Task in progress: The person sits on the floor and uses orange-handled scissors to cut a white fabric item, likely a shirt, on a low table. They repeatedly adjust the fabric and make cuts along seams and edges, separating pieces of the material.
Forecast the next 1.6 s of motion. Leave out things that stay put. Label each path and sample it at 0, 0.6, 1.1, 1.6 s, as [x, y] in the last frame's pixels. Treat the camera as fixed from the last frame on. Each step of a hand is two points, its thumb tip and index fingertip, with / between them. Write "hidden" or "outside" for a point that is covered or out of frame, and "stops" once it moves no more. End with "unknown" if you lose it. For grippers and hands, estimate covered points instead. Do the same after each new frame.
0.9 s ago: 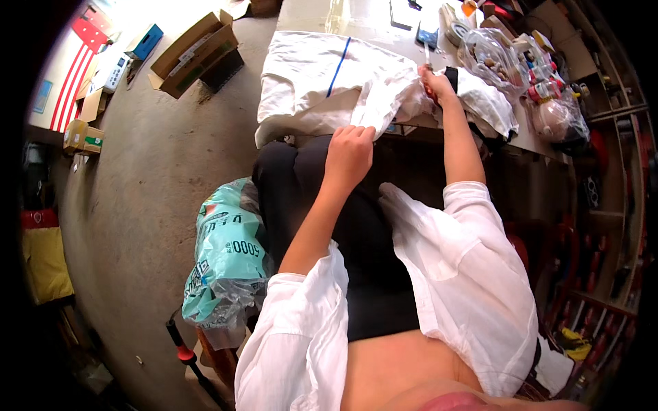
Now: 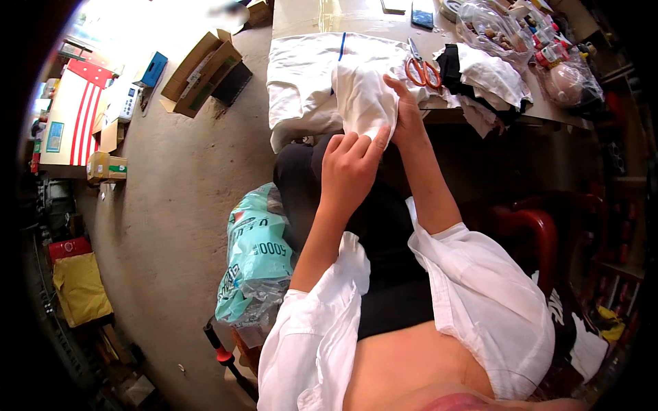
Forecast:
white cut fabric piece: [365, 101] [389, 100] [510, 49] [480, 72]
left hand: [374, 153]/[387, 130] [357, 107]/[372, 103] [472, 21]/[468, 22] [421, 38]/[416, 34]
right hand: [386, 76]/[365, 75] [410, 102]/[395, 85] [542, 72]/[545, 66] [507, 91]/[507, 91]

